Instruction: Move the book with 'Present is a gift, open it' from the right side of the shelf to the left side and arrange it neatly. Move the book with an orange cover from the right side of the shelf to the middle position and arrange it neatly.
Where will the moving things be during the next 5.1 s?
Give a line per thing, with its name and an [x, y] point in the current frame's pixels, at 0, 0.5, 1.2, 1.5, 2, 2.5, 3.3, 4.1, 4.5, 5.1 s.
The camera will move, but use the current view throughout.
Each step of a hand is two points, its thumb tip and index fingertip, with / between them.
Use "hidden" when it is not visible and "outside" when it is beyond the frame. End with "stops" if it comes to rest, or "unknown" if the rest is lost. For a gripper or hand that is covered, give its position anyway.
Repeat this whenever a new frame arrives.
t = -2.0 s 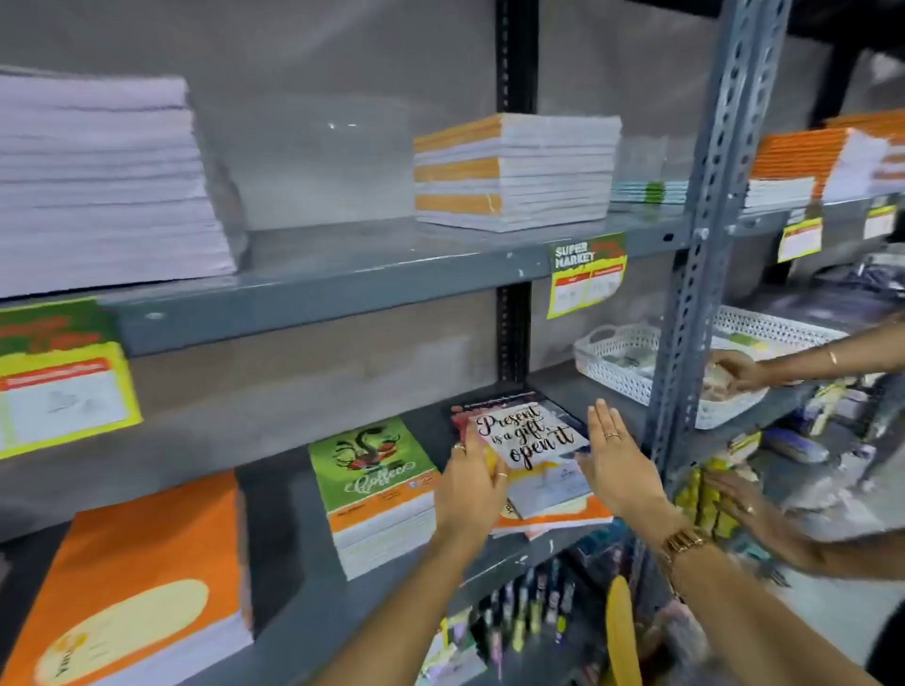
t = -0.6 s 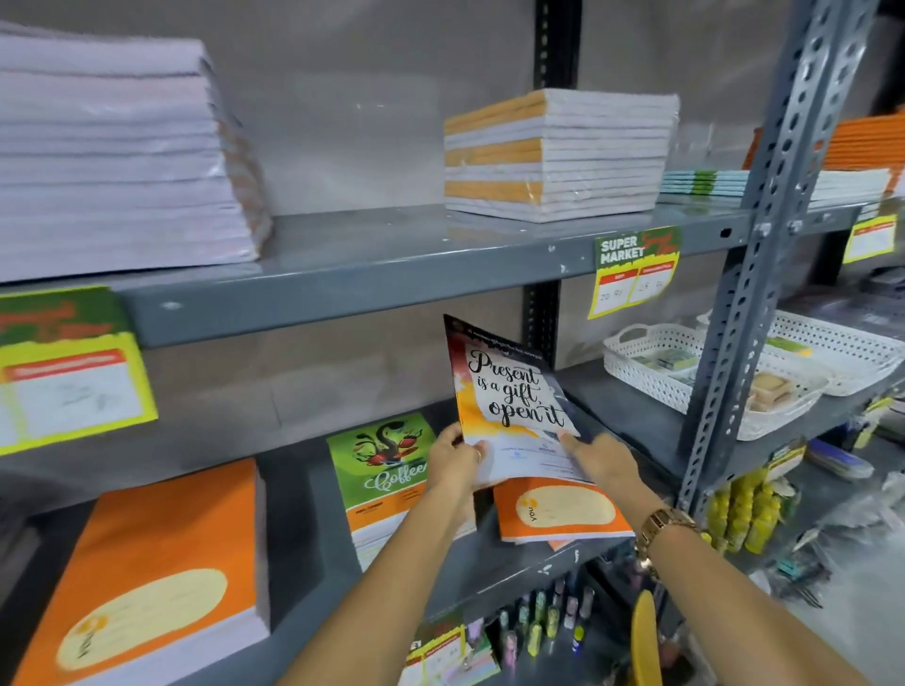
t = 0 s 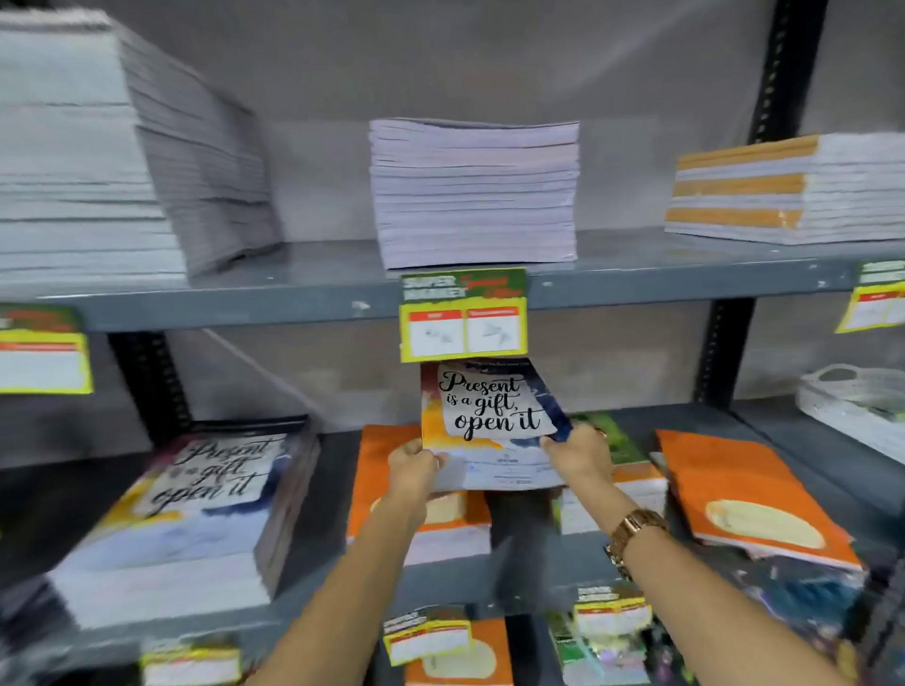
'Present is a gift, open it' notebook: [491, 421] [289, 443] [219, 476] [214, 479] [195, 482] stops
orange notebook: [747, 492] [747, 492] [747, 492] [747, 492] [747, 492] [747, 492] [756, 470] [586, 440] [451, 449] [415, 470]
left hand: [439, 460]/[435, 443] [191, 500]/[179, 487] [67, 541]/[86, 544] [125, 508]/[128, 491] [383, 422]/[378, 389] [650, 440]/[640, 417] [708, 496]/[699, 474] [531, 469]/[540, 448] [389, 487]/[405, 467] [363, 507]/[364, 495]
right hand: [542, 437]/[558, 444] [346, 466]/[350, 456] [240, 519]/[264, 496] [262, 486]/[280, 452] [479, 468]/[493, 418] [736, 483]/[766, 457] [800, 511]/[823, 495] [626, 465]/[647, 448] [488, 466]/[508, 453] [454, 492]/[472, 490]

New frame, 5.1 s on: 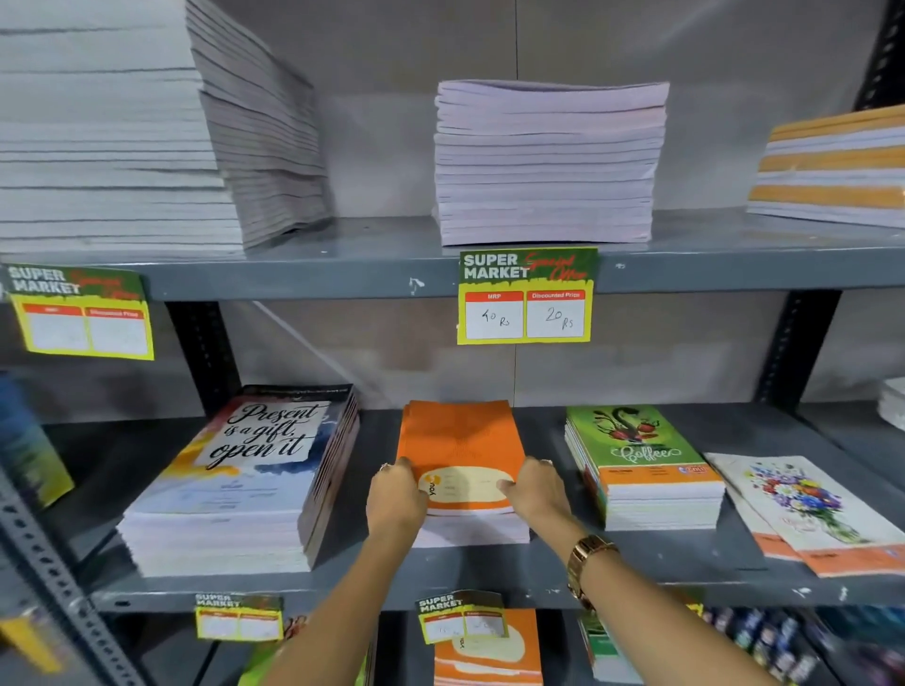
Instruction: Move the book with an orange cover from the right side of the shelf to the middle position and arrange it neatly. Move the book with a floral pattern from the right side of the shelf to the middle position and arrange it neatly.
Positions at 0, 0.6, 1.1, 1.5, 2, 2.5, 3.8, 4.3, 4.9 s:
floral cover notebook: [812, 509] [812, 509] [812, 509] [812, 509] [818, 509] [817, 508] [838, 533] [744, 427] [646, 442]
left hand: [410, 485]/[410, 473] [476, 483]/[477, 459] [621, 510]/[627, 484] [703, 546]/[706, 525] [730, 574]/[722, 533] [725, 605]/[720, 547] [704, 616]/[706, 555] [648, 611]/[651, 548] [642, 609]/[643, 547]
right hand: [500, 478]/[519, 477] [565, 452]/[574, 435] [724, 492]/[731, 476] [805, 548]/[843, 521] [801, 566]/[837, 530] [803, 586]/[833, 539] [845, 582]/[826, 524] [750, 471]/[728, 422] [665, 488]/[645, 451]

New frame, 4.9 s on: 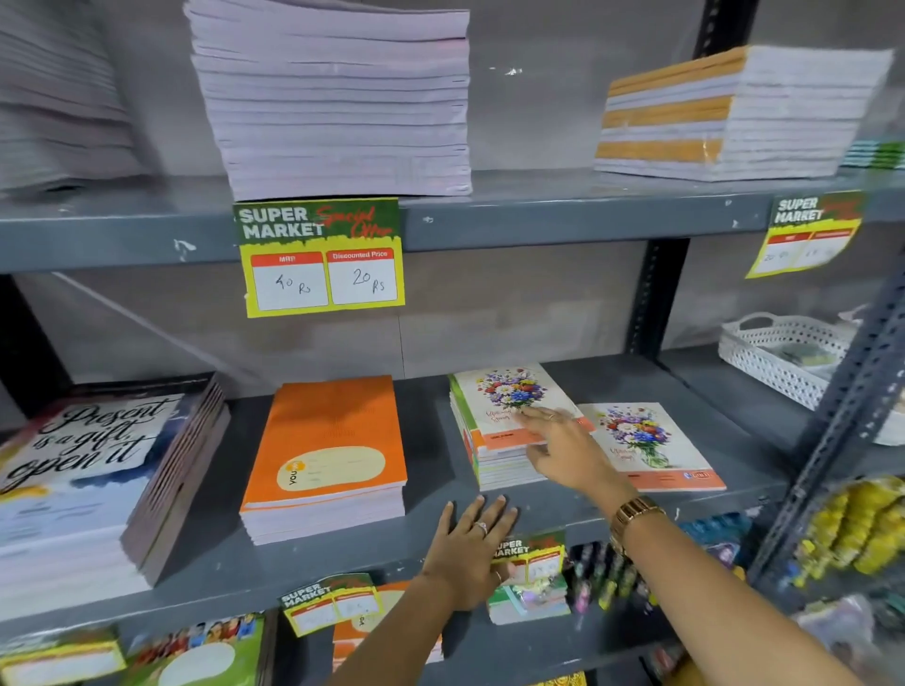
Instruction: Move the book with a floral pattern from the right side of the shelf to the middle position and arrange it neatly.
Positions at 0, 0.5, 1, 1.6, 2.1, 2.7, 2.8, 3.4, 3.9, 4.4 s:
floral cover notebook: [648, 444] [661, 436] [668, 429] [666, 427] [616, 371] [535, 401] [537, 401] [564, 402] [573, 397] [546, 388]
left hand: [510, 559]/[514, 501] [544, 542]/[542, 488] [563, 541]/[556, 483] [564, 544]/[556, 484] [528, 562]/[526, 498] [518, 567]/[514, 502] [520, 567]/[514, 503] [503, 502]/[497, 468] [509, 450]/[479, 420] [498, 444]/[481, 417]
right hand: [531, 443]/[514, 410] [610, 451]/[647, 430] [615, 486]/[635, 478] [644, 461]/[652, 447] [604, 387]/[589, 368] [478, 448]/[483, 410] [485, 442]/[485, 412] [565, 418]/[564, 397] [577, 405]/[564, 417] [569, 410]/[557, 416]

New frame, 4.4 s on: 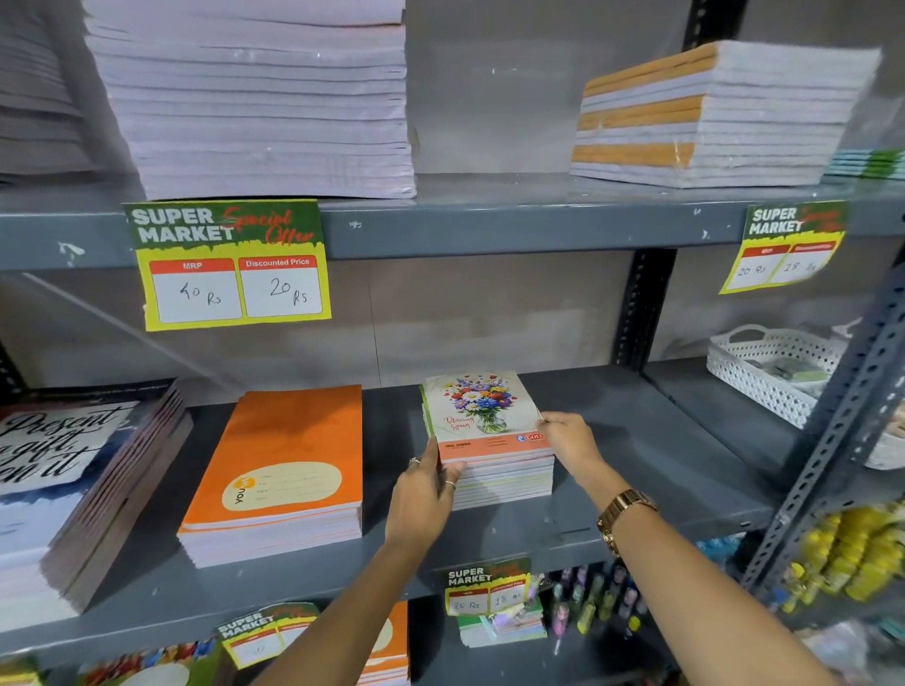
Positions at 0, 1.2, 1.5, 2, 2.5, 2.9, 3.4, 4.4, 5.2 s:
left hand: [461, 463]/[446, 434] [460, 472]/[450, 444] [458, 473]/[450, 444] [459, 471]/[449, 443] [463, 466]/[448, 437] [462, 467]/[437, 425] [457, 468]/[433, 428] [453, 472]/[433, 430] [449, 473]/[406, 434]
right hand: [542, 426]/[529, 432] [553, 424]/[549, 447] [560, 424]/[553, 436] [559, 425]/[545, 437] [540, 444]/[539, 424] [552, 441]/[536, 423] [544, 448]/[542, 420] [548, 449]/[545, 428] [549, 446]/[564, 415]

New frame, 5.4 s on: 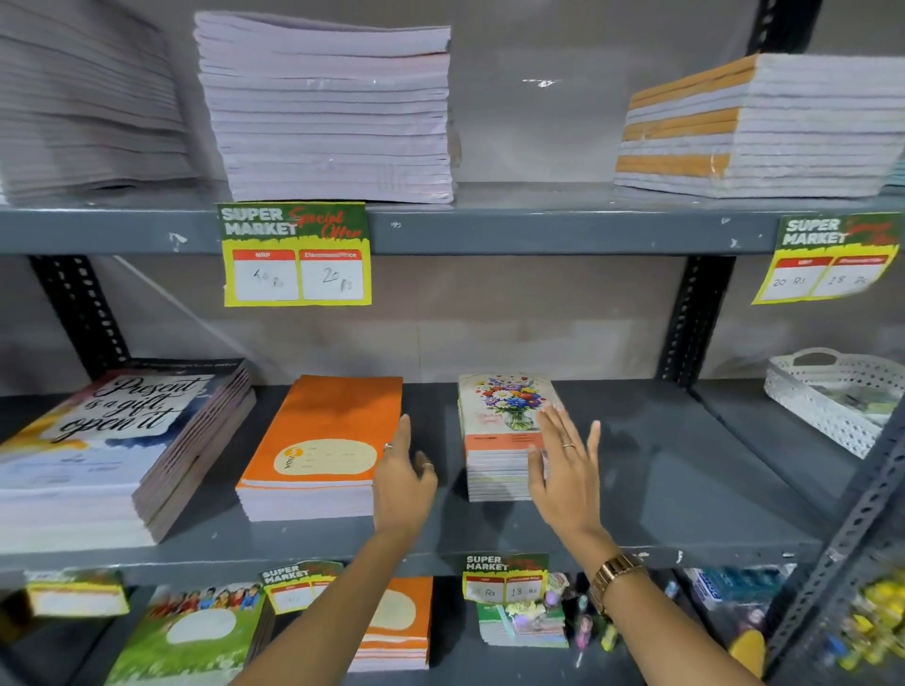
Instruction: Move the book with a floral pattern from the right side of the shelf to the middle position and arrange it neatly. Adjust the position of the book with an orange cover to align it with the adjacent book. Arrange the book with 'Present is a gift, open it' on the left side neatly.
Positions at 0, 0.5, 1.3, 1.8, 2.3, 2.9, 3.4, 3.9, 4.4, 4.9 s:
'Present is a gift, open it' notebook: [116, 420] [116, 420] [116, 420] [116, 420] [116, 420] [116, 420] [116, 420] [116, 420] [149, 419] [155, 427]
left hand: [420, 457]/[400, 412] [304, 470]/[294, 436] [268, 491]/[293, 448] [279, 491]/[285, 452] [285, 490]/[279, 455] [282, 494]/[278, 456] [281, 494]/[276, 459] [250, 500]/[261, 447] [80, 516]/[77, 443] [42, 500]/[46, 454]
right hand: [536, 442]/[540, 413] [408, 476]/[404, 443] [331, 484]/[346, 442] [331, 485]/[341, 443] [331, 490]/[343, 446] [331, 488]/[342, 445] [332, 485]/[341, 449] [314, 459]/[334, 440] [145, 468]/[161, 424] [67, 498]/[112, 443]

